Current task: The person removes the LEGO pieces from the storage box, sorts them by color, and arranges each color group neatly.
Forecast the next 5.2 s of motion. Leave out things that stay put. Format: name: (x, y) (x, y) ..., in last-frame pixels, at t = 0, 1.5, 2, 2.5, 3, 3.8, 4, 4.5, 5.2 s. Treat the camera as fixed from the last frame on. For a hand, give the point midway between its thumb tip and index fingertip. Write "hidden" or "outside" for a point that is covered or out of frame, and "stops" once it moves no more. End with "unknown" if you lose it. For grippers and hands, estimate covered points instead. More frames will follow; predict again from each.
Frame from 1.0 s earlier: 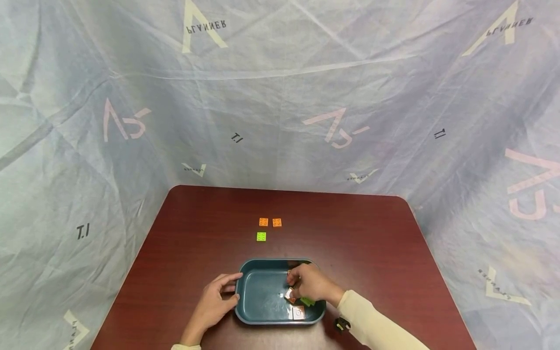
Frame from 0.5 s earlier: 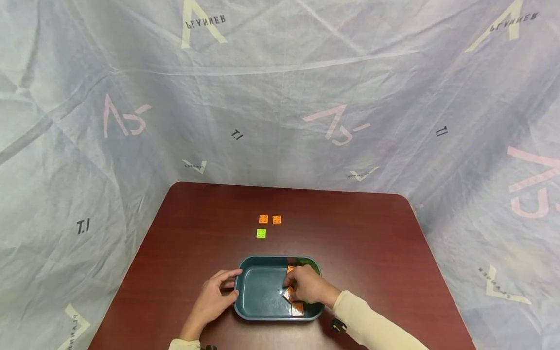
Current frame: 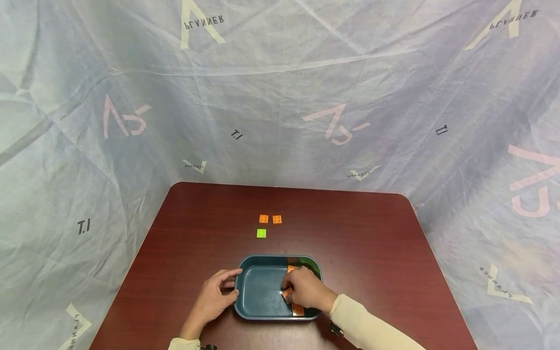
orange square LEGO piece: (288, 295) (285, 291) (286, 282) (287, 263) (287, 250) (283, 233) (285, 229) (290, 222) (289, 217)
right hand: (283, 296) (282, 294) (285, 284) (284, 267) (284, 252) (284, 238) (286, 234) (291, 224) (291, 218)

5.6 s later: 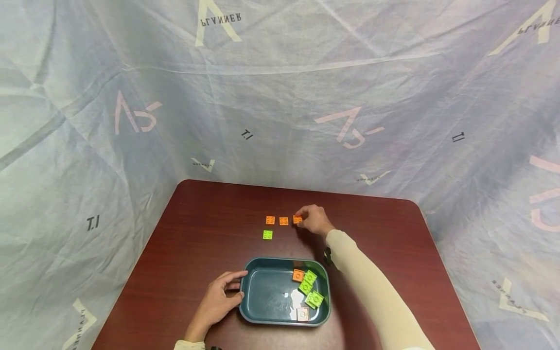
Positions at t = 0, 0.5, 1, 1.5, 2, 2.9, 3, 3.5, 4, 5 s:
right hand: (297, 221) (296, 222) (295, 223) (298, 220) (302, 215) (306, 239) (306, 242) (302, 258) (295, 272) (289, 278)

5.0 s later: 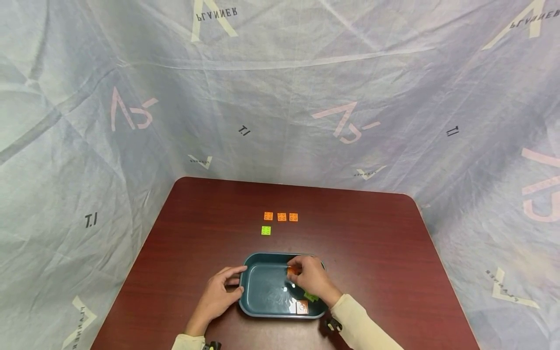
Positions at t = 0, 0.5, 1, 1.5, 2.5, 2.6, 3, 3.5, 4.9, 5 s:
orange square LEGO piece: (293, 271) (288, 273) (286, 271) (287, 267) (307, 236) (310, 232) (312, 223) (311, 217) (305, 218) (305, 218)
right hand: (287, 273) (284, 274) (286, 269) (287, 269) (309, 238) (311, 234) (314, 224) (313, 218) (307, 217) (307, 217)

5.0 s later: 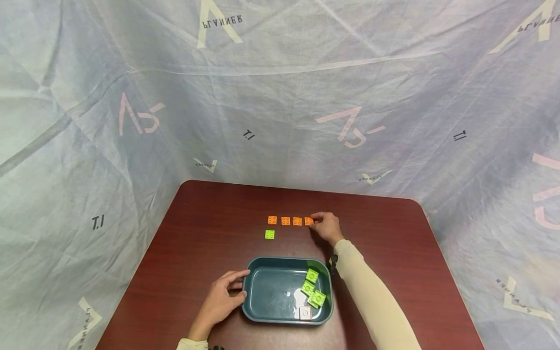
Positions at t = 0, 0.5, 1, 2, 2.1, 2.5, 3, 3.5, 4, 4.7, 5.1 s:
right hand: (311, 221) (313, 220) (314, 219) (304, 254) (304, 257) (301, 283) (300, 301) (299, 311) (302, 314) (308, 310) (305, 304)

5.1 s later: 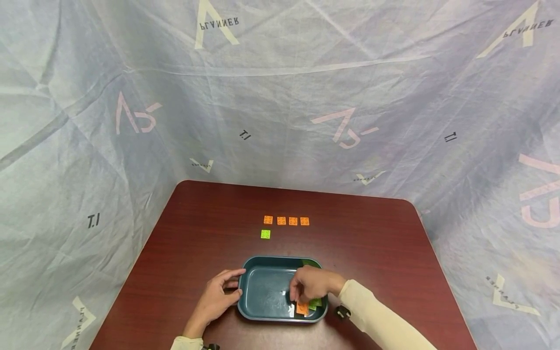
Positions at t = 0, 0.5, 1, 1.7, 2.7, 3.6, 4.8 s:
orange square LEGO piece: (302, 308) (295, 298) (292, 282) (293, 259) (304, 238) (315, 223) (316, 222)
right hand: (300, 302) (297, 293) (294, 282) (294, 261) (305, 241) (317, 224) (319, 221)

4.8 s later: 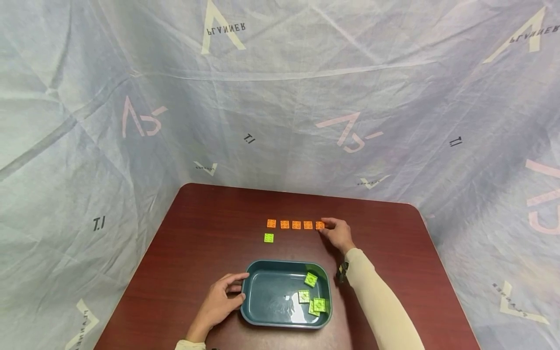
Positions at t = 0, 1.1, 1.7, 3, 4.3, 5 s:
right hand: (322, 225) (323, 222) (320, 228) (298, 294) (297, 298) (298, 303)

